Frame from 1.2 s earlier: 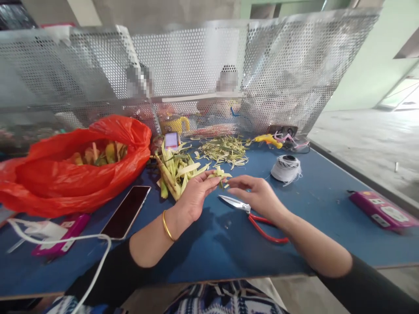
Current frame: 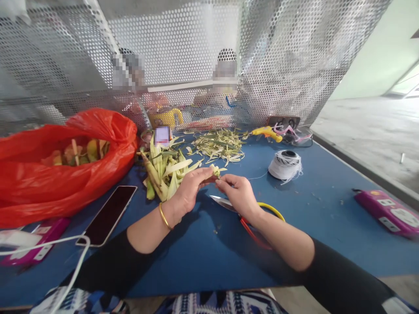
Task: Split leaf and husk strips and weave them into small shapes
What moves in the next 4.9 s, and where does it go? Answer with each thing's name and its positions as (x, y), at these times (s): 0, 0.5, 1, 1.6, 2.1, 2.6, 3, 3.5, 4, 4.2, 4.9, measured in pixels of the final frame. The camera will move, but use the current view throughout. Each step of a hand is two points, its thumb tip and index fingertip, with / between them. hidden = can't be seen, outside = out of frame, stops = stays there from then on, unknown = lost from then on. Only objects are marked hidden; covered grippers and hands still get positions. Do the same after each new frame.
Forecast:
bunch of corn husks: (177, 166) (177, 166) (177, 166) (177, 166) (177, 166) (177, 166) (177, 166) (184, 165) (198, 139) (189, 154) (151, 174)
left hand: (217, 169)/(216, 175) (219, 177)/(215, 177) (219, 174)/(217, 175) (200, 160)/(197, 162) (192, 194)/(192, 195) (213, 165)/(214, 168) (212, 173)/(219, 175) (208, 158)/(217, 157) (196, 139)/(203, 131) (187, 149)/(198, 143) (149, 170)/(162, 166)
right hand: (217, 182)/(217, 191) (214, 185)/(218, 195) (214, 186)/(217, 196) (228, 166)/(223, 166) (232, 183)/(229, 181) (237, 176)/(235, 176) (247, 171)/(244, 171) (246, 171)/(242, 172) (232, 175)/(226, 167) (231, 179)/(226, 176) (207, 154)/(203, 154)

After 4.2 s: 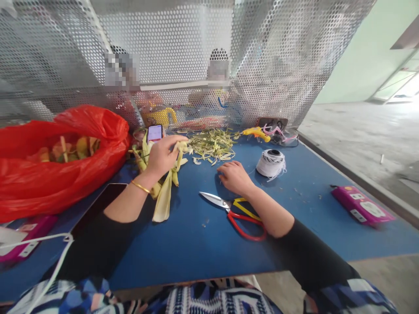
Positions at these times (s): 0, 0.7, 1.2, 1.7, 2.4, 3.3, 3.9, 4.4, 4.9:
red and yellow scissors: (232, 208) (232, 208) (232, 208) (232, 208) (232, 208) (233, 208) (236, 204) (225, 206) (220, 206)
bunch of corn husks: (179, 152) (135, 171) (136, 178) (127, 178) stops
narrow pale corn husk: hidden (166, 166) (168, 151) (186, 187) (178, 180) (180, 187) (178, 188) (181, 189) (182, 191)
left hand: (177, 146)/(188, 141) (138, 166)/(152, 163) (143, 170)/(155, 170) (194, 179)/(196, 180) (181, 169)/(183, 176) (191, 183)/(190, 189) (189, 180)/(189, 189) (193, 181)/(191, 190) (196, 184)/(193, 193)
right hand: (220, 176)/(216, 174) (197, 153)/(194, 153) (184, 158)/(185, 163) (190, 188)/(196, 193) (197, 187)/(200, 189) (246, 221)/(234, 206) (232, 220)/(228, 201) (216, 216)/(216, 208) (210, 215)/(210, 211)

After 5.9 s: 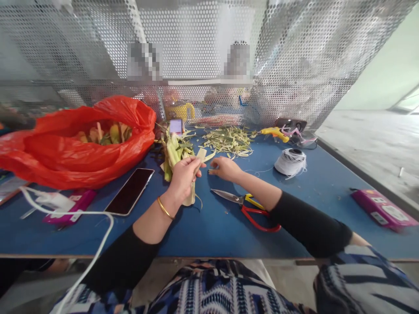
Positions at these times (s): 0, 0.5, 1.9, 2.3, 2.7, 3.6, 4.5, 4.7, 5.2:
red and yellow scissors: (245, 203) (245, 203) (245, 203) (244, 202) (241, 183) (251, 179) stops
narrow pale corn husk: (198, 160) (205, 167) hidden (320, 184) stops
wide pale corn husk: (190, 195) (190, 195) (190, 195) (190, 195) (187, 187) (212, 170) (215, 161) (216, 164) (223, 159)
left hand: (203, 160)/(202, 162) (211, 166)/(212, 169) (196, 154)/(196, 155) (192, 160)/(194, 161) (188, 175)/(187, 179) (210, 161)/(206, 166) (221, 169)/(216, 172) (222, 171)/(218, 173) (217, 176)/(219, 176)
right hand: (211, 173)/(211, 169) (225, 145)/(225, 147) unknown

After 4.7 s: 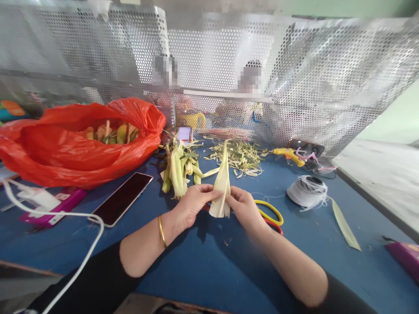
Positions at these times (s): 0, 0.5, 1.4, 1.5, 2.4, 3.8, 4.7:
red and yellow scissors: (264, 214) (264, 214) (264, 214) (264, 214) (264, 214) (264, 214) (250, 206)
wide pale corn husk: (222, 184) (231, 179) (218, 178) (219, 177) (254, 169) (236, 188) (219, 172)
tapered cream husk strip: hidden hidden (203, 202) (203, 200) (200, 196) (179, 173) (179, 173)
left hand: (227, 192)/(222, 193) (220, 196)/(223, 196) (220, 179)/(216, 188) (222, 180)/(217, 189) (217, 187)/(213, 192) (227, 183)/(223, 190) (216, 170)/(214, 181)
right hand: (217, 192)/(223, 199) (230, 185)/(232, 193) (229, 192)/(232, 200) (236, 188)/(236, 194) (285, 168)/(280, 168) (243, 187)/(245, 191) (254, 214)/(247, 204)

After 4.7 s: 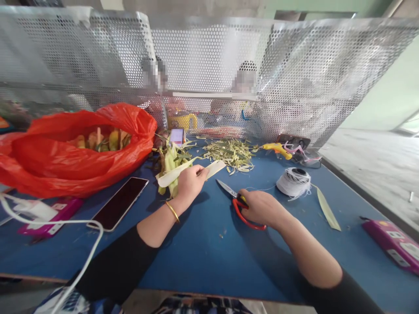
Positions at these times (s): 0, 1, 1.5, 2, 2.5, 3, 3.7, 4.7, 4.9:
red and yellow scissors: (239, 200) (242, 192) (242, 192) (243, 193) (243, 192) (248, 197) (244, 182) (251, 185) (251, 185)
wide pale corn husk: (211, 171) (211, 171) (211, 173) (211, 174) (209, 175) (200, 176) (210, 185) (228, 183) (216, 171)
left hand: (208, 169)/(207, 180) (209, 169)/(208, 177) (213, 171)/(211, 179) (212, 172)/(211, 180) (211, 172)/(210, 180) (207, 167)/(208, 170) (216, 178)/(214, 177) (233, 200)/(229, 200) (223, 186)/(222, 187)
right hand: (246, 207)/(240, 198) (234, 198)/(230, 194) (234, 195)/(229, 194) (232, 199)/(232, 199) (232, 197)/(234, 200) (244, 199)/(243, 196) (247, 184)/(248, 182) (228, 174)/(233, 178) (217, 183)/(223, 186)

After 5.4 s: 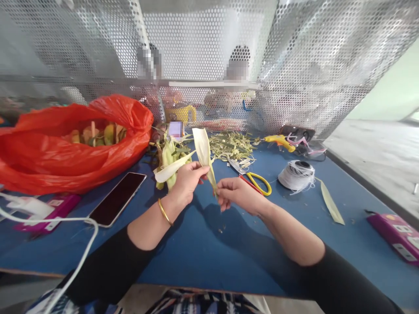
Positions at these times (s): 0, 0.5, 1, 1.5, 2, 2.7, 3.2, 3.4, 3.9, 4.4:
wide pale corn husk: (206, 158) (237, 187) (222, 205) (218, 206) (216, 208) (215, 205) (212, 201) (211, 201) (212, 198) (210, 196)
left hand: (211, 168)/(209, 172) (237, 193)/(234, 193) (222, 176)/(221, 179) (222, 176)/(221, 181) (222, 178)/(221, 183) (222, 175)/(220, 180) (221, 174)/(222, 180) (221, 174)/(219, 182) (217, 172)/(215, 183) (214, 171)/(211, 181)
right hand: (213, 194)/(218, 197) (231, 166)/(235, 169) (222, 175)/(227, 178) (221, 179)/(224, 179) (222, 180)/(225, 183) (220, 178)/(224, 179) (222, 177)/(226, 183) (221, 179)/(225, 185) (219, 182)/(225, 188) (217, 184)/(221, 189)

